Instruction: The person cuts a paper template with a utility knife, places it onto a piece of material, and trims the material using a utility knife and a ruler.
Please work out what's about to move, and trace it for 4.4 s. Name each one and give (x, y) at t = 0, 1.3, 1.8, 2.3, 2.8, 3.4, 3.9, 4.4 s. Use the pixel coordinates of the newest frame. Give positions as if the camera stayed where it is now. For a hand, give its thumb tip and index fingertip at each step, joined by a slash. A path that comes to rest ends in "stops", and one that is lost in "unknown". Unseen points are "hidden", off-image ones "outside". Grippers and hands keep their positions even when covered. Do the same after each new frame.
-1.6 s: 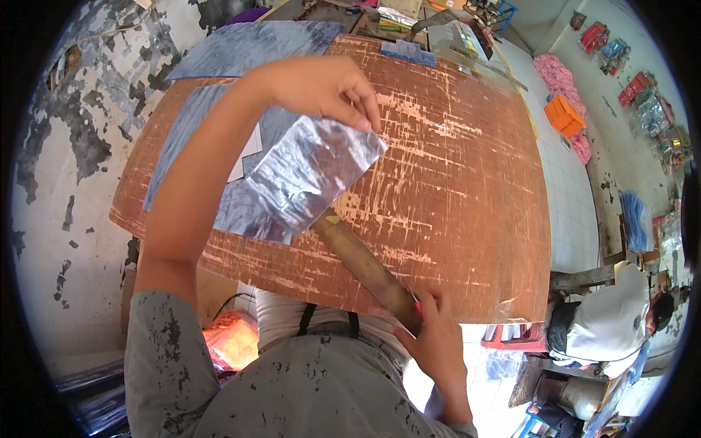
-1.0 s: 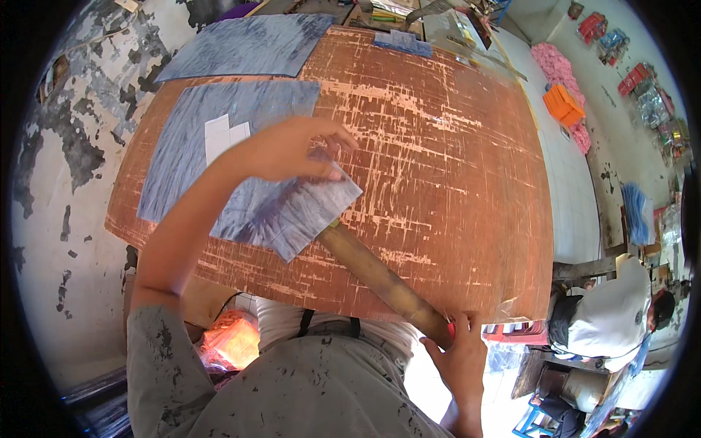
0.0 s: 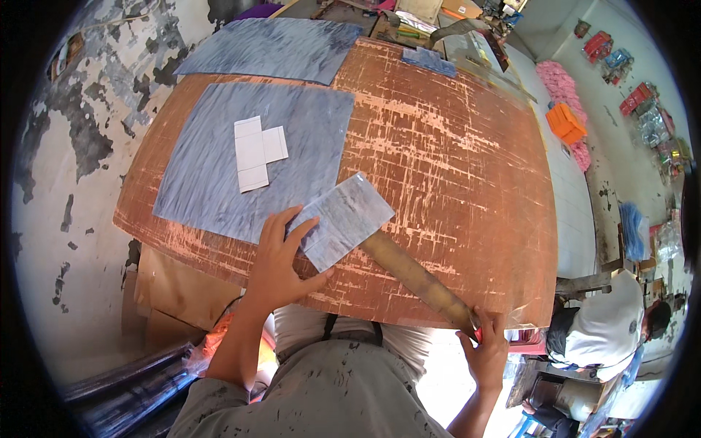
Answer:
small clear plastic sheet: (342, 220) (373, 232) (402, 240) (405, 240) (407, 241) (411, 242) (410, 242) (397, 231)
brass-colored metal ruler: (400, 265) (466, 206) (461, 202) (467, 204) (472, 205) (474, 205) (476, 206) (460, 209)
red utility knife: (478, 331) (498, 291) (490, 281) (494, 279) (498, 279) (500, 277) (502, 280) (495, 295)
left hand: (328, 273)/(314, 219) (361, 280)/(346, 226) (386, 288)/(382, 240) (387, 287)/(384, 241) (389, 287)/(385, 243) (392, 288)/(386, 246) (390, 289)/(385, 248) (388, 281)/(374, 243)
right hand: (461, 336)/(480, 310) (469, 313)/(486, 294) (463, 297)/(481, 283) (465, 295)/(483, 285) (469, 294)/(486, 278) (471, 289)/(486, 279) (472, 293)/(488, 278) (463, 311)/(481, 286)

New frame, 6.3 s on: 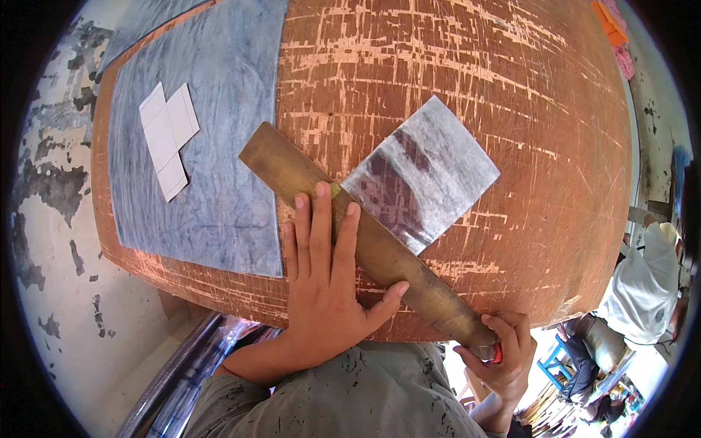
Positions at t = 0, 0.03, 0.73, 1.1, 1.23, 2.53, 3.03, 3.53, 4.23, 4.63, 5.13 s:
red utility knife: (496, 354) (496, 354) (494, 356) (494, 355) (496, 355) (436, 268) (431, 267) (444, 286) (431, 267) (434, 272) (459, 295)
right hand: (456, 353)/(487, 319) (456, 353)/(487, 319) (455, 354)/(485, 321) (457, 354)/(487, 321) (457, 354)/(487, 322) (430, 286)/(439, 269) (426, 286)/(436, 272) (443, 300)/(456, 297) (427, 283)/(438, 274) (435, 289)/(447, 286) (453, 303)/(469, 302)

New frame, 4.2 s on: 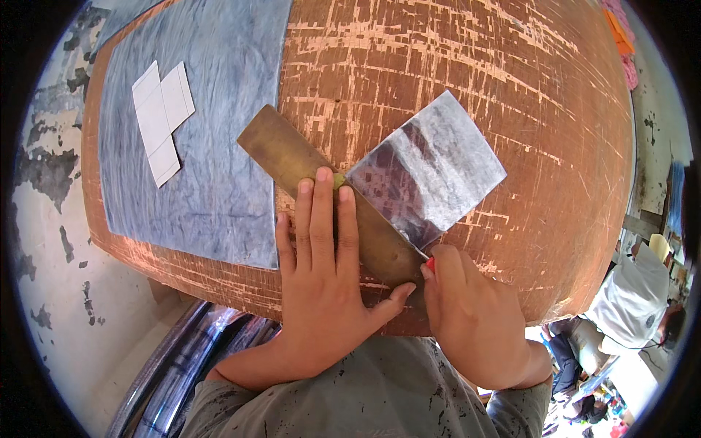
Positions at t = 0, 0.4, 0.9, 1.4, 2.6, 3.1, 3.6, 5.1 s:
red utility knife: (430, 263) (433, 268) (457, 293) (429, 261) (444, 284) (455, 288) (433, 265) (458, 312)
right hand: (426, 279)/(437, 270) (433, 285)/(446, 283) (451, 300)/(467, 300) (426, 276)/(436, 268) (441, 296)/(454, 295) (450, 301)/(466, 299) (426, 279)/(440, 278) (420, 329)/(455, 298)

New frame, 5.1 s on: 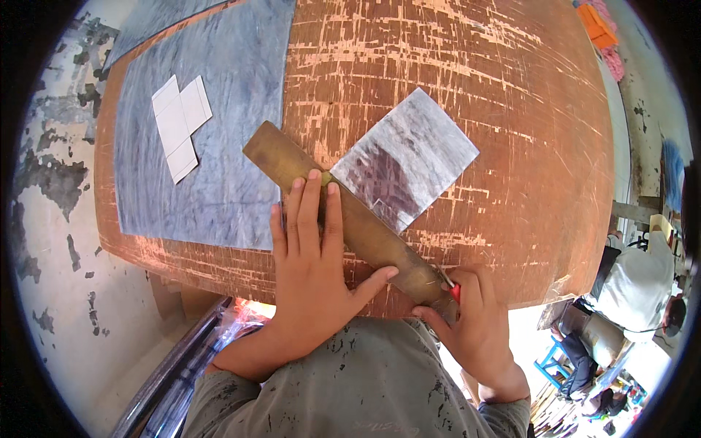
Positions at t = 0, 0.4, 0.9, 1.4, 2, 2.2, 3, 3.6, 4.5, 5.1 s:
small clear plastic sheet: (401, 162) (401, 162) (401, 162) (408, 171) (413, 173) (413, 173) (413, 174) (415, 174) hidden hidden
brass-colored metal ruler: (353, 222) (355, 220) (434, 165) (519, 141) stops
red utility knife: (455, 291) (453, 282) (537, 234) (554, 213) (432, 246) (428, 239) (431, 241) (428, 239) (435, 245) (446, 257)
left hand: (386, 269)/(331, 184) (347, 251)/(324, 177) (332, 221)/(357, 157) (375, 189)/(415, 147) (391, 181)/(419, 149) (392, 181)/(429, 146) (397, 181)/(430, 144) (402, 179)/(430, 143) unknown
right hand: (420, 313)/(450, 277) (424, 309)/(449, 274) (506, 241)/(519, 232) (538, 212)/(546, 211) (419, 255)/(435, 249) (417, 248)/(434, 249) (421, 249)/(438, 250) (419, 246)/(437, 248) (429, 252)/(445, 257) (437, 263)/(455, 266)

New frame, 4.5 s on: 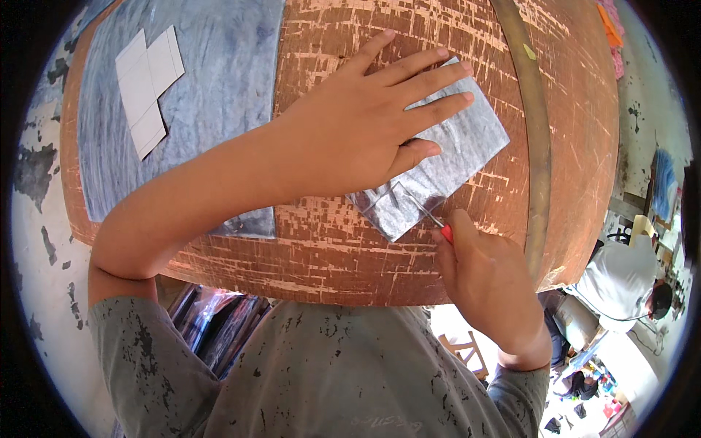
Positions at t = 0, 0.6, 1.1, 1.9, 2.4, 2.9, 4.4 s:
red utility knife: (446, 231) (455, 243) (478, 256) (442, 227) stops
right hand: (438, 238)/(455, 244) (445, 249)/(464, 253) (460, 259)/(476, 261) (432, 233)/(451, 239) (433, 233)/(448, 237) (433, 236)/(450, 242) (433, 236)/(454, 239)

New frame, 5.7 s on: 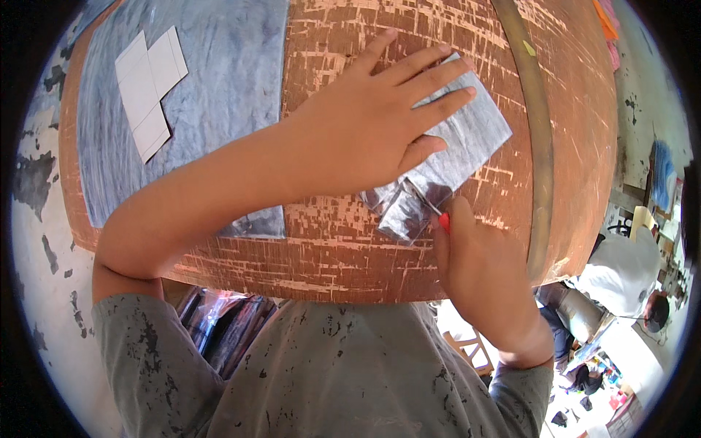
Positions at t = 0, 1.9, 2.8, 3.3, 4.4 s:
small clear plastic sheet: (441, 150) (438, 114) (407, 165) (433, 181) (254, 163)
red utility knife: (444, 220) (452, 213) (506, 231) (527, 249) (413, 210)
tiny clear plastic scrap: (406, 217) (399, 207) (438, 236) (456, 246) (377, 209)
left hand: (435, 143)/(470, 93) (426, 147)/(408, 53) (389, 196)/(360, 122) (417, 234)/(371, 146) (236, 198)/(192, 148)
right hand: (436, 226)/(452, 231) (415, 234)/(451, 210) (445, 242)/(454, 225) (469, 254)/(474, 241) (398, 226)/(405, 178)

